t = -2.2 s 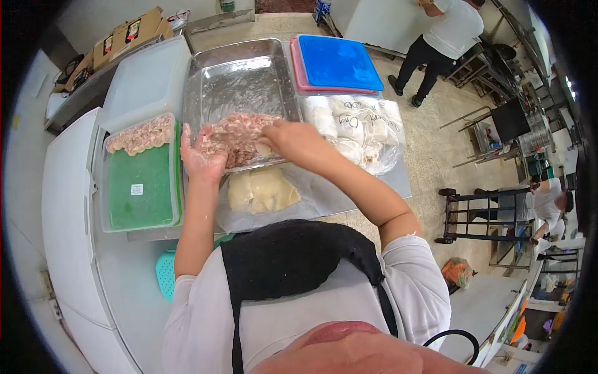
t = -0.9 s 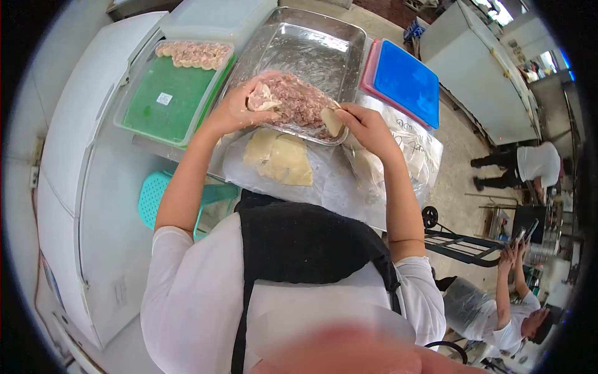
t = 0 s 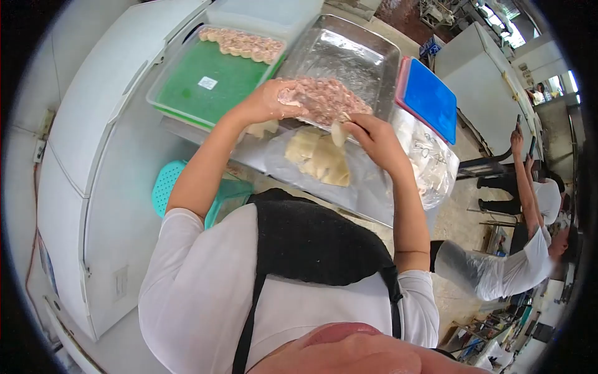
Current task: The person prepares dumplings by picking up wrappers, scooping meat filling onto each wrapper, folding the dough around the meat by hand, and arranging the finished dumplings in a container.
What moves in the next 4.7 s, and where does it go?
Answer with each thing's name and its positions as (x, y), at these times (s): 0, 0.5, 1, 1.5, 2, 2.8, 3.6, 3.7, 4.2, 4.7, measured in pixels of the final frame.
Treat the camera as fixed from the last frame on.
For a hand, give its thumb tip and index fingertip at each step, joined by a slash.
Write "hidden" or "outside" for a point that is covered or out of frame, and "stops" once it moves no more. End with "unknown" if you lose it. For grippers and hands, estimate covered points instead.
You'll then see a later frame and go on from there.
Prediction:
metal spreading knife: (320, 106) (329, 143) (341, 168) (319, 110) (332, 110) (342, 98) (337, 86) (340, 88) (353, 111) (344, 110)
open-topped meat dumpling: (290, 97) (203, 56) (219, 45) stops
dumpling wrapper with meat filling: (338, 132) (336, 165) (334, 192) (326, 125) (290, 123) (303, 103) (310, 88) (325, 94) (314, 101) (306, 103)
left hand: (300, 113)/(300, 91) (207, 60)/(204, 40) (221, 46)/(221, 23) (318, 128)/(322, 124) (284, 126)/(285, 114) (295, 101)/(294, 89) (306, 80)/(310, 74) (317, 77)/(323, 71) (294, 77)/(312, 75) (296, 76)/(313, 79)
right hand: (350, 125)/(351, 119) (334, 164)/(332, 164) (344, 187)/(341, 189) (336, 132)/(332, 130) (342, 114)/(344, 114) (355, 98)/(357, 100) (348, 98)/(346, 102) (351, 95)/(348, 92) (377, 122)/(378, 120) (366, 114)/(361, 106)

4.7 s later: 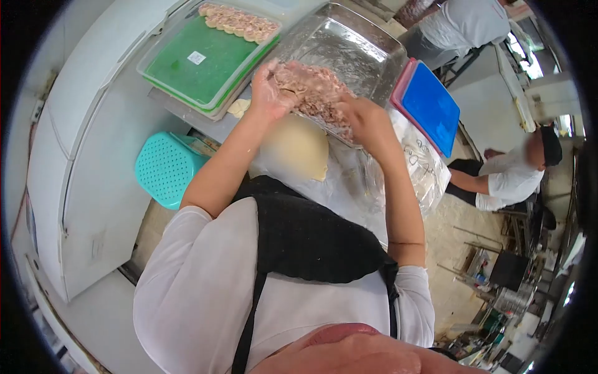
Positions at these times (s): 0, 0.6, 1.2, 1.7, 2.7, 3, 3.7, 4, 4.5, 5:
metal spreading knife: (322, 97) (231, 93) (149, 98) (221, 102) (338, 110) (343, 98) (351, 103) (346, 90) (283, 74) (340, 125)
dumpling wrapper with meat filling: (285, 86) (214, 83) (145, 94) (208, 94) (321, 87) (320, 86) (333, 89) (317, 82) (265, 58) (198, 22)
left hand: (277, 57)/(297, 62) (216, 107)/(227, 68) (151, 112)/(150, 82) (216, 115)/(226, 91) (328, 105)/(332, 88) (331, 100)/(327, 88) (344, 106)/(348, 89) (327, 98)/(326, 83) (272, 70)/(282, 52) (199, 29)/(203, 14)
right hand: (345, 104)/(343, 96) (257, 107)/(263, 102) (160, 110)/(173, 105) (243, 129)/(255, 120) (356, 121)/(351, 113) (355, 120)/(356, 109) (371, 124)/(369, 117) (371, 116)/(371, 103) (305, 97)/(309, 86) (332, 146)/(333, 140)

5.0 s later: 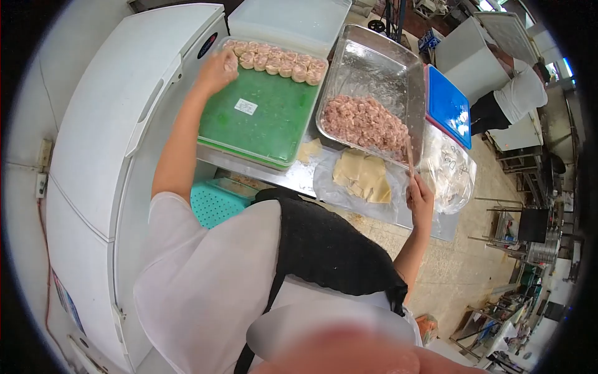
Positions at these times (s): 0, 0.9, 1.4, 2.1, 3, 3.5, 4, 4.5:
metal spreading knife: (410, 159) (405, 143) (403, 160) (399, 159) (385, 124) (392, 131) (413, 141) (402, 134)
dumpling wrapper with meat filling: hidden hidden (352, 171) (359, 159) (364, 118) (372, 120) (396, 132) (372, 121)
left hand: (237, 73)/(235, 54) (337, 117)/(337, 101) (353, 162)/(349, 162) (355, 148)/(356, 142) (336, 89)/(363, 94) (359, 89)/(371, 97) (408, 147)/(410, 123) (382, 131)/(377, 109)
right hand: (409, 179)/(405, 172) (415, 147)/(419, 151) (414, 159)/(416, 158) (407, 160)/(409, 160) (397, 144)/(396, 137) (414, 152)/(413, 140) (433, 156)/(423, 147) (417, 144)/(412, 137)

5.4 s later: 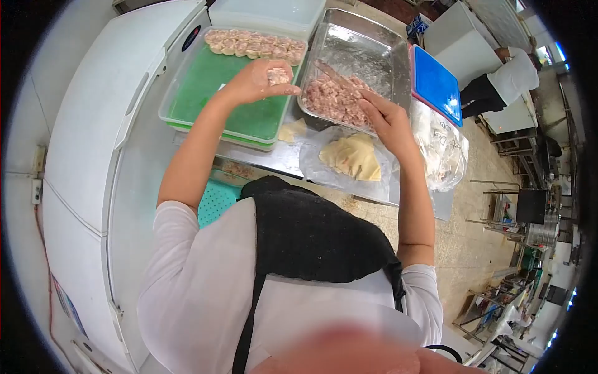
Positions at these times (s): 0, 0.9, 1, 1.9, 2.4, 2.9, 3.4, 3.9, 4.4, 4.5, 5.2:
metal spreading knife: (339, 80) (320, 89) (345, 102) (390, 130) (396, 129) (390, 135) (402, 126) (385, 134) (367, 125) (370, 120) (348, 116)
dumpling wrapper with meat filling: (278, 77) (243, 63) (219, 55) (205, 40) (205, 45) stops
dumpling wrapper with meat filling: hidden hidden hidden hidden hidden (346, 150) (343, 148) (347, 142) (322, 136) (330, 123) (298, 104)
left hand: (298, 92)/(287, 77) (253, 81)/(255, 58) (222, 68)/(224, 46) (204, 45)/(206, 34) (355, 142)/(353, 137) (342, 144)/(338, 138) (347, 144)/(336, 141) (348, 136)/(349, 131) (315, 115)/(318, 127) (328, 110)/(333, 119) (301, 97)/(305, 97)
right hand: (362, 102)/(359, 92) (337, 105)/(339, 95) (359, 115)/(360, 104) (397, 147)/(394, 143) (403, 129)/(407, 132) (400, 134)/(400, 135) (410, 128)/(414, 130) (390, 132)/(396, 135) (376, 124)/(380, 130) (379, 122)/(381, 129) (357, 117)/(359, 119)

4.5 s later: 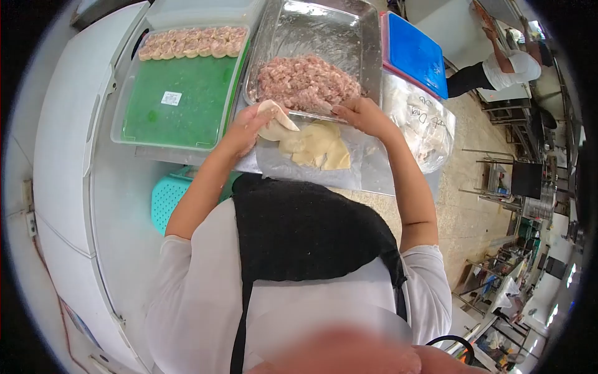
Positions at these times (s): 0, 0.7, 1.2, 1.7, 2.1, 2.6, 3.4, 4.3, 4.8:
metal spreading knife: (327, 106) (301, 104) (292, 101) (326, 77) (325, 90) (347, 80) (354, 82) (333, 87) (297, 97)
dumpling wrapper with meat filling: (276, 118) (231, 106) (243, 88) (272, 76) (278, 74) (305, 70) (314, 78) (294, 81) (193, 80)
left hand: (271, 104)/(279, 113) (233, 98)/(240, 96) (236, 63)/(247, 62) (256, 58)/(273, 53) (243, 54)/(279, 52) (294, 42)/(311, 43) (337, 89)/(324, 71) (308, 100)/(304, 71) (200, 98)/(199, 75)
right hand: (337, 108)/(343, 115) (310, 104)/(314, 106) (296, 101)/(307, 101) (331, 80)/(327, 94) (351, 103)/(351, 98) (371, 94)/(366, 80) (382, 97)/(377, 83) (366, 101)/(363, 88) (318, 117)/(319, 106)

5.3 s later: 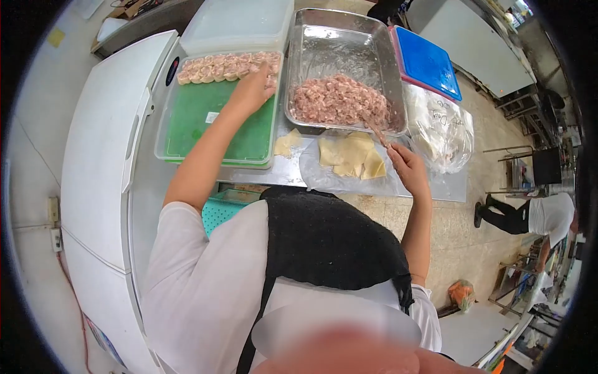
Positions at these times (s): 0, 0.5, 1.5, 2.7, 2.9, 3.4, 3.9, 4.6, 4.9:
metal spreading knife: (378, 134) (415, 113) (390, 121) (361, 101) (371, 96) (406, 108) (375, 98) (348, 109) (318, 109)
dumpling wrapper with meat filling: hidden hidden (348, 134) (334, 102) (334, 95) (371, 105) (335, 104) (319, 108) (278, 112)
left hand: (271, 87)/(267, 61) (303, 95)/(303, 77) (333, 126)/(339, 124) (301, 75)/(328, 76) (306, 69)/(333, 73) (382, 104)/(376, 70) (354, 110)/(343, 97) (338, 122)/(332, 99) (296, 126)/(291, 101)
right hand: (391, 149)/(390, 145) (421, 111)/(429, 115) (399, 119)/(401, 121) (384, 117)/(381, 106) (398, 113)/(393, 103) (422, 112)/(411, 108) (398, 111)/(391, 100) (378, 121)/(374, 115) (351, 120)/(348, 106)

